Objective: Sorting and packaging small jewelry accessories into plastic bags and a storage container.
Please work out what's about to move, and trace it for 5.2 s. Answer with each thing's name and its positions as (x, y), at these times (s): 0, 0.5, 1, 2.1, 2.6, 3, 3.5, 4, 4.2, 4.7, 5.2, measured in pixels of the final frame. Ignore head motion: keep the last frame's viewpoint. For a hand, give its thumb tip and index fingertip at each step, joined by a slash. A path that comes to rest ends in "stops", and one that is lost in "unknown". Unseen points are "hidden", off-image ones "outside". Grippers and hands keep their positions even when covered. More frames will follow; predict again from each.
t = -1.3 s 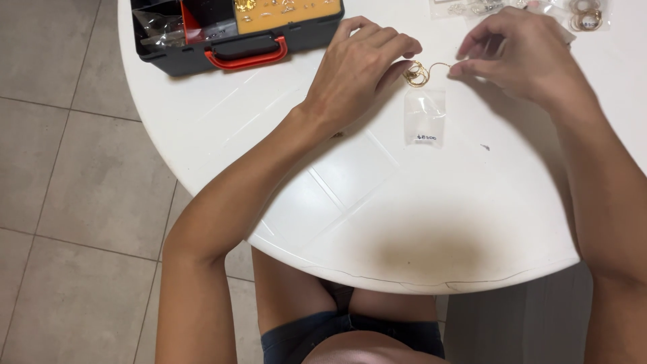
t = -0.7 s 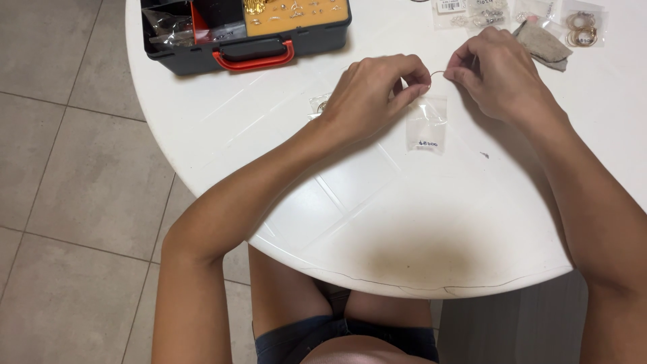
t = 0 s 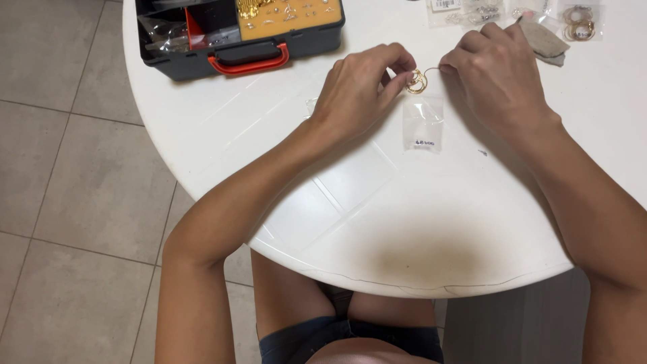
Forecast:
thin gold chain necklace: (418, 81) (422, 78) (411, 80) (393, 95) (395, 99) outside (473, 6) (429, 75) (427, 74) (409, 59) (451, 40)
gray polishing cloth: (544, 40) (544, 40) hidden (441, 58) (431, 81) (523, 23) (527, 31) (468, 68) (466, 66) (455, 73) (528, 32)
left hand: (411, 75)/(409, 72) (416, 77)/(417, 90) (412, 49)/(410, 60) (406, 42)/(413, 56) (397, 31)/(403, 52) outside outside/(220, 0) (426, 61)/(422, 62) (428, 61)/(428, 66) (387, 34)/(392, 37) (395, 44)/(396, 48)
right hand: (449, 63)/(445, 63) (446, 59)/(447, 61) (507, 33)/(516, 25) (468, 43)/(468, 37) (435, 75)/(443, 58) (528, 13)/outside (531, 25)/(539, 7) (471, 57)/(476, 46) (475, 48)/(470, 43) (445, 99)/(430, 74) (501, 20)/(489, 47)

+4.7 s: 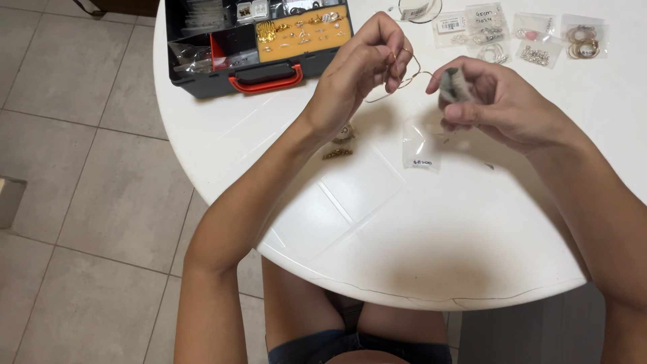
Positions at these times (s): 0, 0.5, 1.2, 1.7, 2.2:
thin gold chain necklace: (409, 76) (449, 58) (456, 96) (432, 98) (428, 88)
gray polishing cloth: (454, 89) (523, 49) (509, 85) (475, 112) (470, 97)
left hand: (387, 54)/(392, 56) (394, 63)/(395, 66) (445, 104)/(434, 101) (434, 86)/(438, 81) (430, 70)/(439, 67)
right hand: (446, 113)/(432, 89) (497, 39)/(488, 64) (469, 74)/(467, 85) (441, 91)/(452, 87) (437, 83)/(440, 85)

